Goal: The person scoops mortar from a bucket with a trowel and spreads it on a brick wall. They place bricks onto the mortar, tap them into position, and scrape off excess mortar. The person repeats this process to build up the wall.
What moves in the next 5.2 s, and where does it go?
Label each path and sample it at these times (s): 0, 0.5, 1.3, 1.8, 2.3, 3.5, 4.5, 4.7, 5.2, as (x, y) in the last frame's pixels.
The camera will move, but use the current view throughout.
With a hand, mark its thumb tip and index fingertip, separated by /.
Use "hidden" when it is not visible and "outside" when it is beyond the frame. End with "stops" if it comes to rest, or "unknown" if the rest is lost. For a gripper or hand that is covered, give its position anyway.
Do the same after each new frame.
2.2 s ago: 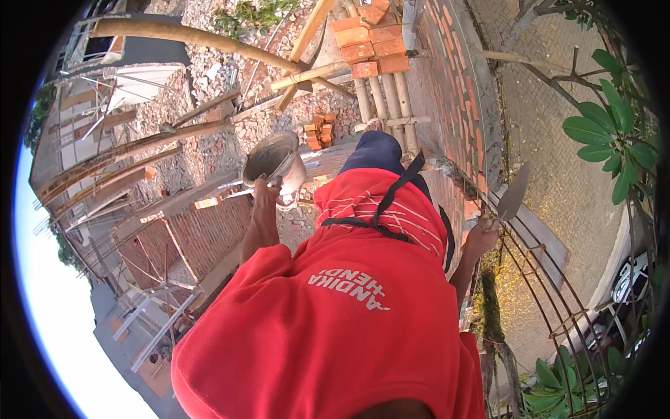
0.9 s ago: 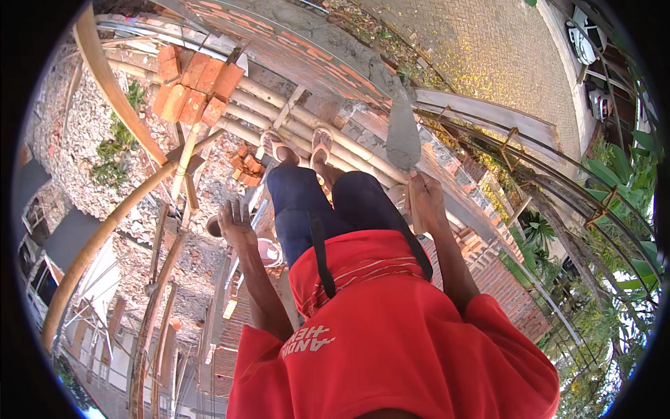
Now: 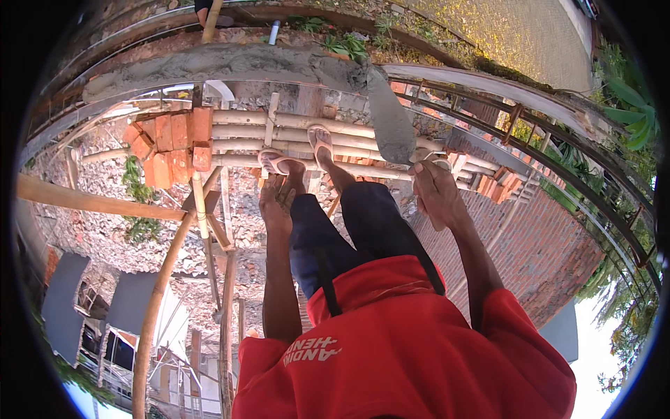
metal trowel with wooden handle: (390, 124) (390, 123) (354, 50) (389, 92) (348, 114) (239, 127) (272, 154) (272, 158) (268, 159)
orange brick with white spot: (162, 171) (162, 171) (162, 171) (162, 171) (162, 171) (164, 170) (349, 63) (358, 75) (362, 72)
left hand: (269, 185)/(273, 176) (227, 216)/(231, 202) (213, 185)/(222, 182) (205, 179)/(211, 179) (208, 175)/(206, 172) (178, 180)/(159, 185) (316, 93)/(326, 36) (334, 94)/(354, 47) (342, 90)/(362, 47)
right hand: (414, 168)/(413, 180) (412, 187)/(420, 179) (396, 103)/(396, 93) (390, 155)/(401, 145) (322, 137)/(304, 139) (242, 144)/(244, 134) (262, 183)/(257, 193) (260, 186)/(252, 195) (252, 184)/(244, 191)

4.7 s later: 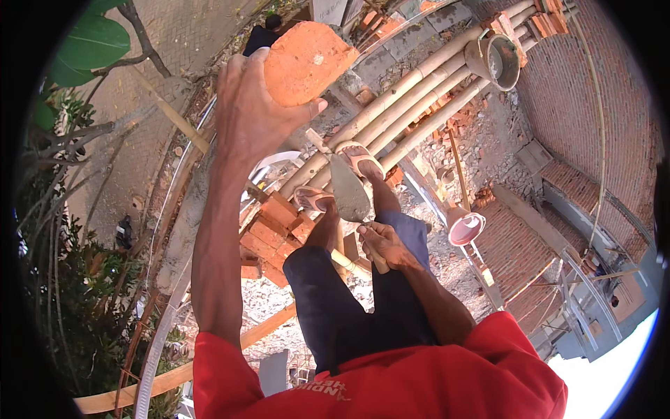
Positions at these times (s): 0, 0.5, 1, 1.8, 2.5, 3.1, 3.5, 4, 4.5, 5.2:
metal trowel with wooden handle: (350, 193) (349, 195) (355, 192) (386, 164) (321, 62) (319, 48) (293, 73) (297, 79) (305, 58) (292, 93)
orange brick with white spot: (307, 63) (308, 54) (312, 50) (293, 64) (305, 60) (297, 62) (307, 58) (294, 66) (290, 65) (298, 47)
left hand: (314, 103)/(265, 50) (317, 90)/(273, 40) (324, 91)/(279, 37) (289, 107)/(259, 45) (302, 108)/(262, 57) (299, 104)/(259, 60) (295, 108)/(258, 62) (273, 96)/(249, 68) (270, 90)/(243, 60) (260, 97)/(249, 64)
right hand: (361, 228)/(362, 239) (354, 230)/(353, 239) (360, 229)/(357, 238) (386, 237)/(399, 216) (384, 163)/(396, 117) (377, 135)/(381, 97) (365, 147)/(366, 109) (353, 145)/(363, 115) (353, 137)/(360, 105) (349, 192)/(370, 158)

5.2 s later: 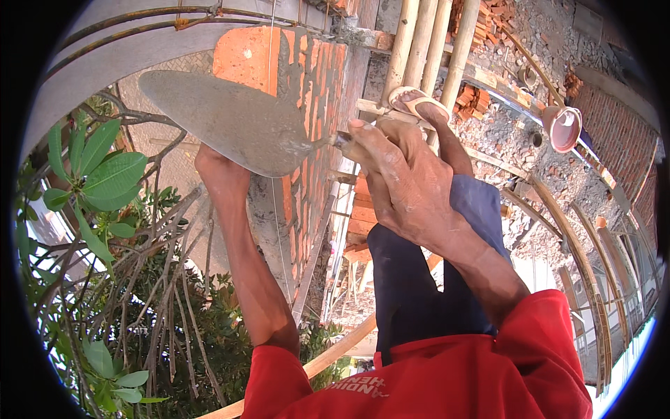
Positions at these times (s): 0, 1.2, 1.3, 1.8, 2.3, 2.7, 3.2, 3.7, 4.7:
metal trowel with wooden handle: (236, 124) (354, 188) (354, 163) (205, 114) (236, 74) (239, 178) (418, 80) hidden (397, 62)
orange brick with white spot: (246, 68) (248, 89) stops
left hand: (250, 126)/(226, 108) (195, 217)/(187, 190) (229, 269)/(220, 230) (385, 290)/(391, 264) (419, 287)/(424, 265) (435, 281)/(435, 259) (409, 287)/(412, 268) (391, 272)/(396, 253) (382, 195)/(376, 216)
right hand: (366, 165)/(353, 122) (395, 229)/(403, 234) (402, 209)/(416, 206) (214, 96)/(198, 86) (210, 54)/(211, 36) (215, 168)/(220, 152) (479, 97)/(491, 120) unknown

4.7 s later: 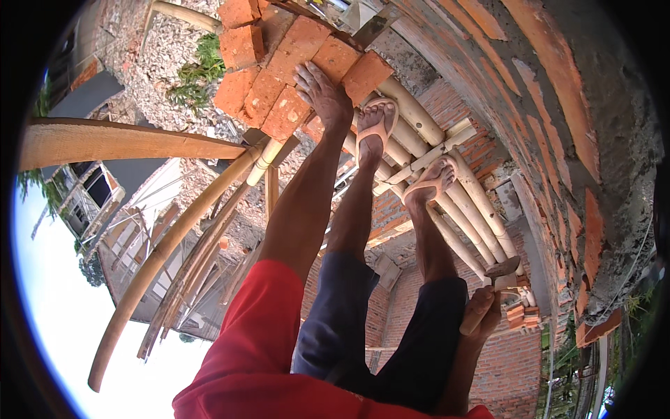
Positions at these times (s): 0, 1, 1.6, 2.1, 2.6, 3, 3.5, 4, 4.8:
metal trowel with wooden handle: (502, 268) (472, 278) (437, 278) (430, 276) (485, 327) (541, 371) (607, 339) hidden (570, 319)
orange brick: (330, 65) (550, 370) (623, 320) (613, 332) (615, 329) (617, 309) (619, 274) (619, 261) (617, 277)
left hand: (340, 85)/(307, 64) (396, 348)/(525, 242) (580, 262)/(640, 260) (575, 288)/(629, 282) (607, 299)/(643, 262) (623, 270)/(646, 234) (619, 252)/(646, 199) (634, 243)/(639, 199) (625, 258)/(655, 219)
right hand: (499, 290)/(494, 289) (453, 294)/(444, 293) (411, 289)/(404, 283) (406, 286)/(400, 279) (440, 344)/(430, 321) (490, 393)/(513, 380) (522, 361)/(567, 357) (544, 383)/(571, 378) (484, 351)/(512, 347)

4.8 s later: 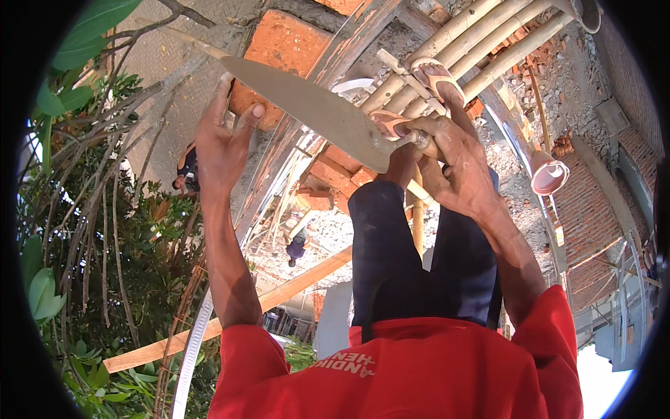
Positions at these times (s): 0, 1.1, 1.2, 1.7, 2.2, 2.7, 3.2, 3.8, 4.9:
metal trowel with wooden handle: (319, 111) (478, 16) (545, 13) hidden outside (257, 8) (213, 76) outside outside
orange brick: (276, 65) (279, 64) (277, 59) (279, 57) (292, 66) (310, 52) (302, 58) (272, 75) (284, 69)
left hand: (262, 109)/(229, 77) (276, 94)/(249, 62) (267, 96)/(238, 60) (326, 102)/(287, 75) (354, 74)/(308, 49) (361, 49)/(319, 37) (351, 63)/(308, 45) (332, 58)/(268, 61) (309, 132)/(304, 116)
right hand: (421, 150)/(411, 120) (507, 14)/outside (547, 38)/(554, 30) unknown

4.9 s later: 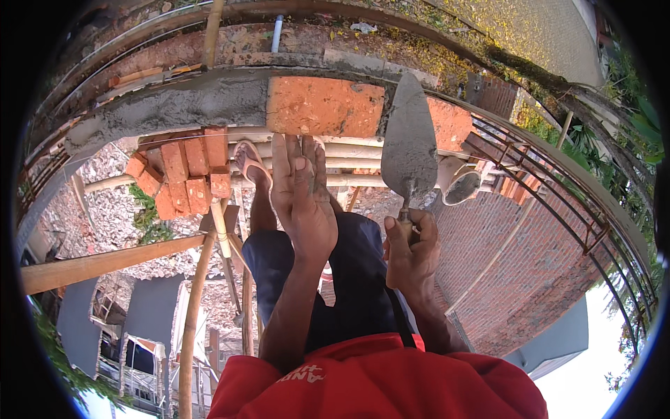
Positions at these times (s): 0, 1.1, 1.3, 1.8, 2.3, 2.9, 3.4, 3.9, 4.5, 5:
metal trowel with wooden handle: (409, 145) (420, 151) (464, 170) (443, 161) (442, 140) (368, 148) (317, 176) (328, 163) (324, 154) (319, 157)
orange brick: (326, 107) (334, 126) (331, 118) (325, 107) stops
left hand: (296, 165)/(279, 136) (300, 101)/(304, 67) (299, 95)/(302, 53) (195, 211)/(188, 205) (224, 226)/(219, 222) (174, 172)/(152, 182) (161, 179)/(154, 188) (182, 180)/(163, 182) (188, 158)/(179, 140) (194, 161)/(178, 146)
right hand: (388, 220)/(403, 222) (416, 174)/(425, 168) (458, 186)/(467, 182) (442, 176)/(450, 170) (449, 161)/(455, 156) (386, 193)/(392, 187) (330, 212)/(340, 205) (337, 204)/(348, 197) (339, 193)/(347, 187) (334, 193)/(340, 183)

